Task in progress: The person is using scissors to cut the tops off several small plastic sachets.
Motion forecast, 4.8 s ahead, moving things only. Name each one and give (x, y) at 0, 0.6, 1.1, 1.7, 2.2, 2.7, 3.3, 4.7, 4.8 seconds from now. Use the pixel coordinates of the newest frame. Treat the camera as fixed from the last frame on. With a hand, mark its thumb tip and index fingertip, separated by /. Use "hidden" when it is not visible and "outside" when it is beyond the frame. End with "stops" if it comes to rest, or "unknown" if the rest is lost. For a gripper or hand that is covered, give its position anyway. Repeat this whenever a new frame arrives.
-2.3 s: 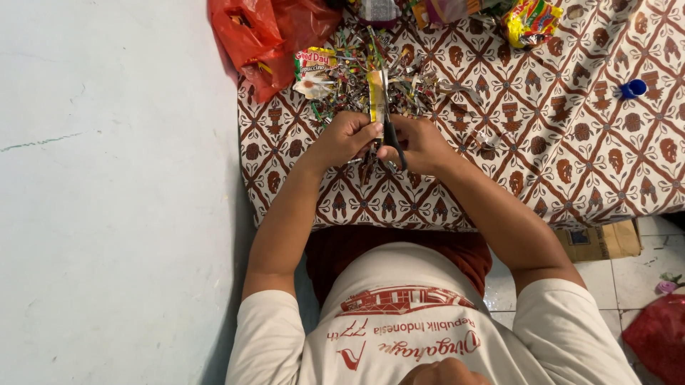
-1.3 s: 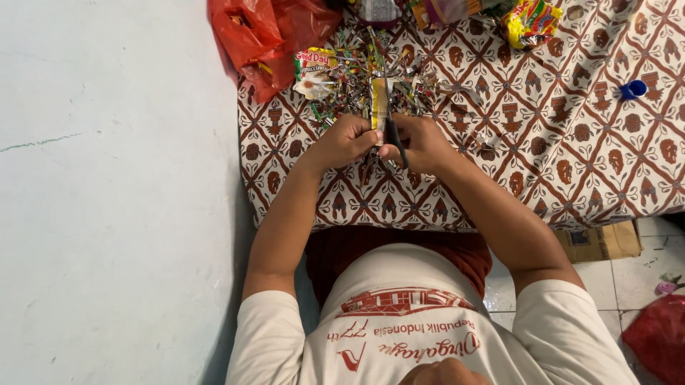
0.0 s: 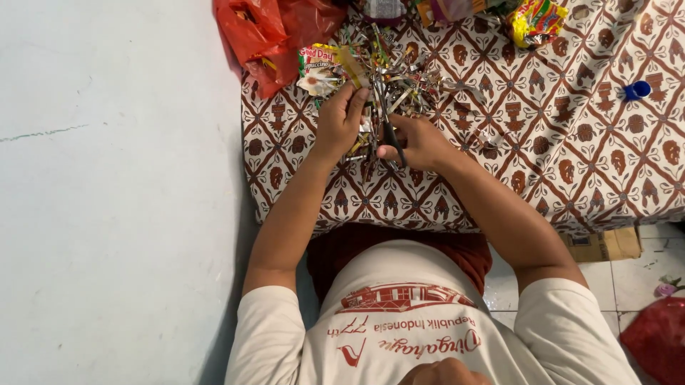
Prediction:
black-handled scissors: (385, 120) (377, 122) (378, 155) (378, 134) (378, 130) (377, 127) (378, 123) stops
narrow yellow wrapper piece: (353, 68) (351, 67) (355, 101) (356, 73) (360, 71) (365, 67) (369, 68) (379, 79) (379, 78)
left hand: (362, 90)/(370, 102) (366, 94)/(363, 116) (365, 124)/(365, 144) (363, 100)/(365, 120) (368, 98)/(368, 117) (362, 97)/(370, 113) (367, 99)/(371, 113) (378, 108)/(377, 124) (378, 108)/(376, 125)
right hand: (375, 158)/(386, 145) (364, 160)/(375, 150) (366, 187)/(378, 182) (366, 166)/(376, 161) (365, 161)/(376, 155) (364, 161)/(378, 155) (365, 161)/(377, 154) (367, 161)/(385, 148) (367, 160)/(384, 148)

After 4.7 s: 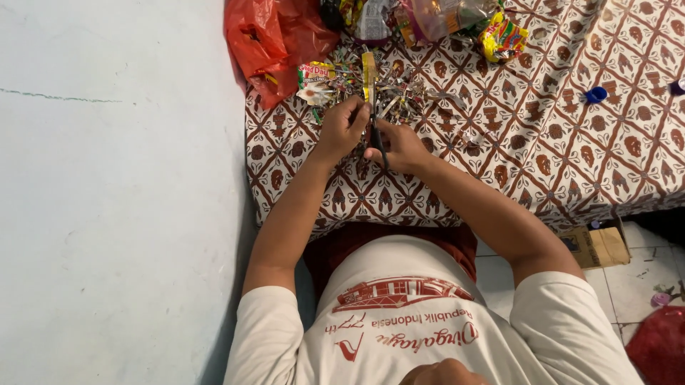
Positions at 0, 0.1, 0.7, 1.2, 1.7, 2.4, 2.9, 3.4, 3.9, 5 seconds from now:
black-handled scissors: (375, 122) (374, 121) (375, 120) (376, 120) (378, 118) (380, 117) (383, 118) (382, 119) (387, 114) (404, 97)
narrow yellow wrapper piece: (368, 77) (368, 76) (371, 78) (372, 79) (372, 80) (376, 87) (379, 92) (376, 94) (382, 99) (386, 109)
left hand: (368, 101)/(368, 119) (368, 102)/(367, 119) (371, 105)/(368, 121) (372, 105)/(369, 123) (373, 107)/(371, 124) (376, 114)/(371, 128) (379, 121)/(373, 131) (377, 121)/(370, 133) (383, 128)/(372, 140) (382, 130)/(367, 144)
right hand: (359, 155)/(375, 146) (360, 154)/(375, 145) (360, 152)/(374, 144) (362, 151)/(375, 143) (362, 148)/(376, 142) (363, 146)/(378, 140) (363, 144)/(378, 137) (362, 144)/(379, 138) (365, 136)/(379, 136) (384, 119)/(390, 122)

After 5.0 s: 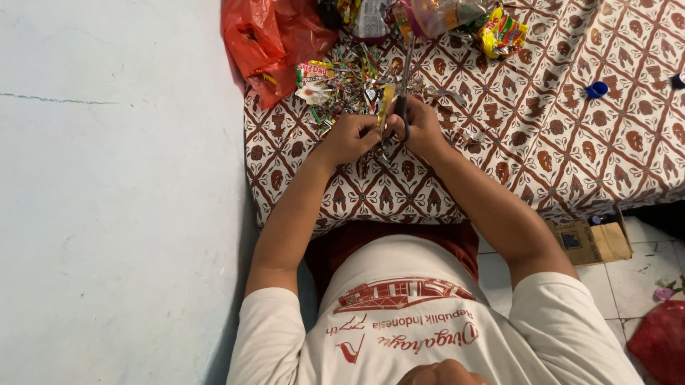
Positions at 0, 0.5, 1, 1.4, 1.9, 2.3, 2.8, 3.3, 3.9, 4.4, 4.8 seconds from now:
black-handled scissors: (404, 94) (375, 118) (372, 121) (372, 118) (371, 119) (371, 118) (373, 118) (374, 118) (376, 118) (373, 121) (371, 121)
narrow yellow wrapper piece: (385, 107) (350, 70) (355, 72) (349, 69) (357, 71) (362, 73) (365, 75) (366, 80) (369, 83) (368, 88) (366, 88)
left hand: (382, 128)/(367, 142) (357, 95)/(362, 112) (360, 96)/(362, 113) (359, 97)/(363, 110) (358, 97)/(363, 111) (362, 102)/(365, 116) (365, 104)/(366, 118) (368, 106)/(367, 122) (366, 104)/(366, 112) stops
right hand: (383, 117)/(389, 120) (365, 151)/(377, 145) (364, 154)/(373, 150) (365, 154)/(376, 147) (366, 154)/(376, 149) (363, 152)/(373, 146) (361, 151)/(373, 144) (360, 151)/(372, 146) (361, 146)/(371, 144) (361, 153)/(371, 146) (359, 154)/(372, 149)

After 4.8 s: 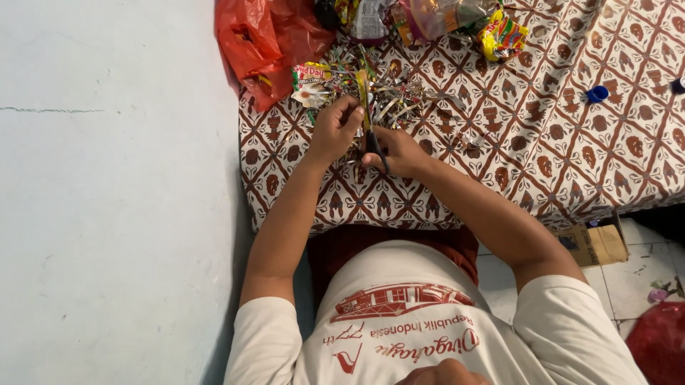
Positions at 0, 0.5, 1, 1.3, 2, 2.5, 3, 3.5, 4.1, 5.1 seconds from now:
black-handled scissors: (368, 126) (372, 126) (374, 125) (373, 125) (368, 127) (369, 128) (369, 128) (372, 125) (377, 115) (385, 110)
narrow yellow wrapper piece: (363, 93) (367, 97) (369, 98) (368, 99) (362, 110) (363, 113) (363, 115) (366, 119) (353, 100) hidden
left hand: (361, 107)/(363, 119) (365, 110)/(367, 123) (367, 113)/(367, 124) (367, 113)/(365, 125) (360, 107)/(360, 113) (358, 106)/(360, 117) (357, 108)/(359, 120) (365, 113)/(366, 122) (363, 117)/(362, 126) (359, 111)/(352, 128)
right hand: (356, 160)/(369, 154) (355, 158)/(369, 151) (358, 155)/(370, 150) (355, 155)/(367, 151) (358, 157)/(370, 154) (357, 159)/(369, 155) (359, 160)/(370, 153) (358, 157)/(370, 151) (362, 148)/(370, 144) (389, 110)/(372, 129)

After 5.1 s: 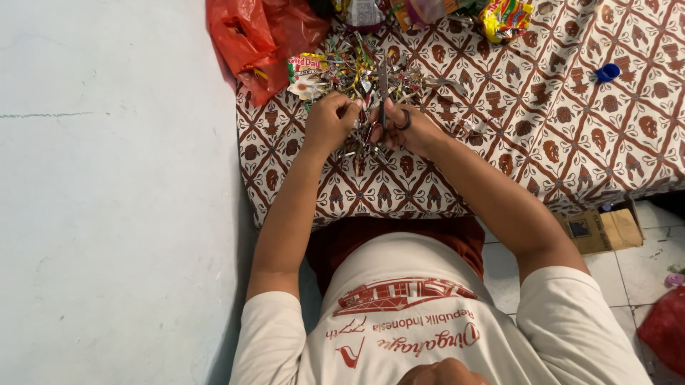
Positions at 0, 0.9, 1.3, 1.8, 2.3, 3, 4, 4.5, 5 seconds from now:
black-handled scissors: (383, 98) (397, 112) (409, 126) (410, 145) (427, 120) (422, 99) (409, 101) (408, 105) (416, 105)
Good Day coffee sachet: (306, 76) (336, 78) (364, 94) (368, 102) (385, 119) (378, 116) (373, 118) (380, 124) (365, 124)
left hand: (357, 101)/(351, 119) (333, 112)/(337, 96) (343, 114)/(354, 101) (360, 123)/(365, 116) (372, 124)/(364, 122) (353, 110)/(350, 109) (346, 101)/(341, 102) (370, 123)/(373, 115) (357, 111)/(361, 108)
right hand: (387, 98)/(372, 119) (405, 112)/(388, 136) (413, 129)/(399, 150) (412, 148)/(401, 165) (392, 141)/(399, 136) (394, 119)/(396, 110) (385, 128)/(388, 107) (382, 132)/(384, 125) (400, 126)/(423, 128)

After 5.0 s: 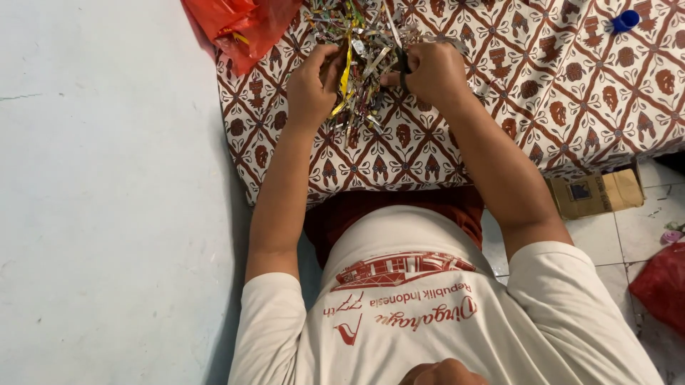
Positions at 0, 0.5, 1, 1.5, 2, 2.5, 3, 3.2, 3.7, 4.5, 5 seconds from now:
black-handled scissors: (399, 48) (391, 59) (382, 56) (380, 35) stops
Good Day coffee sachet: (344, 75) (357, 75) (348, 79) (354, 73) (350, 73) (353, 72) (368, 64) (366, 67) (364, 81) (353, 89) (351, 86)
left hand: (336, 61)/(340, 57) (347, 69)/(350, 65) (342, 65)/(344, 65) (347, 66)/(349, 63) (345, 64)/(346, 63) (346, 62)/(348, 61) (363, 76)/(364, 70) (360, 79)/(358, 76) (365, 80)/(364, 80) (356, 69)/(349, 92) (350, 65)/(348, 88)
right hand: (386, 77)/(412, 78) (409, 84)/(414, 88) (380, 89)/(394, 84) (396, 46)/(377, 52) (381, 77)/(374, 77) (386, 70)/(378, 71) (369, 76)/(369, 76) (374, 82)/(375, 82) (361, 90)/(363, 89) (360, 91)/(376, 105) (361, 90)/(375, 103)

